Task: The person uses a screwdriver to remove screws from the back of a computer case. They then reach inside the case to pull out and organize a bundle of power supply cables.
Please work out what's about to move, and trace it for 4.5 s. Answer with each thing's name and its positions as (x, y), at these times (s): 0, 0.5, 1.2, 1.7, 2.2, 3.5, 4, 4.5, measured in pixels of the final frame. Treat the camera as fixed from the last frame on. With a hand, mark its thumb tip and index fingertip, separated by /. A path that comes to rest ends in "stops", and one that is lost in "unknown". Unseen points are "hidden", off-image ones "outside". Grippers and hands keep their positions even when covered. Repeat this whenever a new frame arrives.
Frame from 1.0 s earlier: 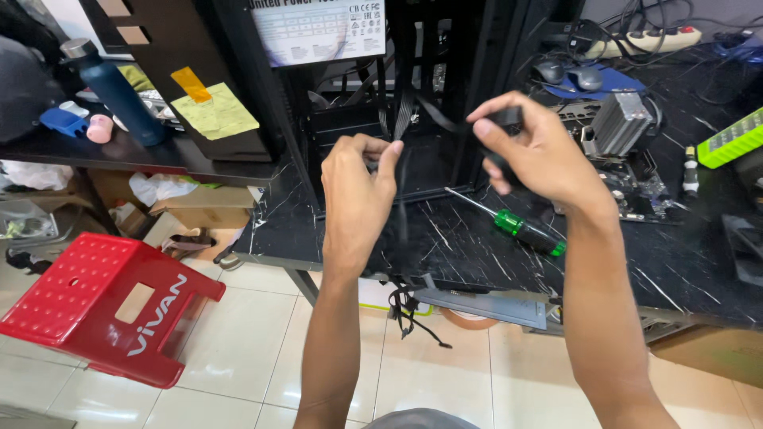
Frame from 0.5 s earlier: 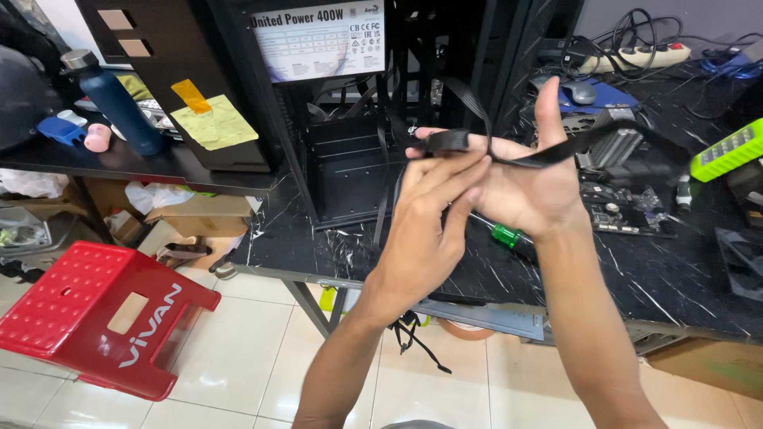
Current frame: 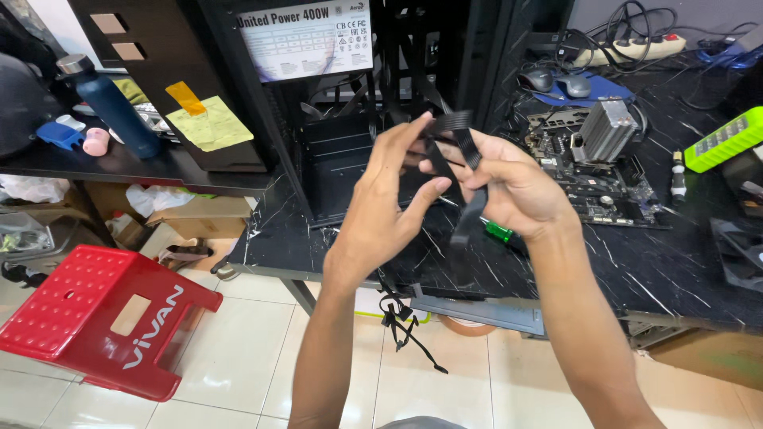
flat black power cable with connector: (463, 149) (450, 174) (524, 101) (450, 149) (449, 179) (532, 128) (551, 93) (531, 57)
long black power cable bundle: (389, 280) (378, 230) (352, 198) (343, 190) (366, 193) (366, 219) (365, 220) (383, 273)
left hand: (445, 188)/(429, 123) (402, 147)/(425, 146) (316, 120)/(340, 126) (401, 99)/(382, 64) (410, 59)/(395, 33) (390, 60)/(385, 35) (372, 90)/(375, 86) (425, 156)/(470, 95)
right hand: (468, 195)/(431, 137) (448, 203)/(426, 156) (522, 120)/(507, 97) (460, 180)/(451, 117) (437, 184)/(444, 170) (515, 154)/(518, 126) (563, 113)/(572, 57) (514, 107)/(571, 35)

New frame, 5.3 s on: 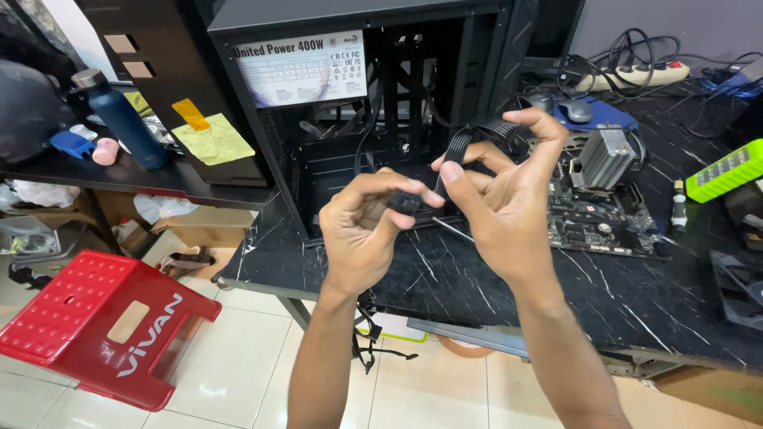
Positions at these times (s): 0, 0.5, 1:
flat black power cable with connector: (467, 138) (484, 150) (513, 134)
long black power cable bundle: (364, 304) (364, 304) (362, 245)
left hand: (412, 217)/(416, 194) (412, 202)/(418, 183) (350, 165)/(363, 127)
right hand: (450, 174)/(508, 129) (466, 184)/(517, 143) (532, 150)/(503, 119)

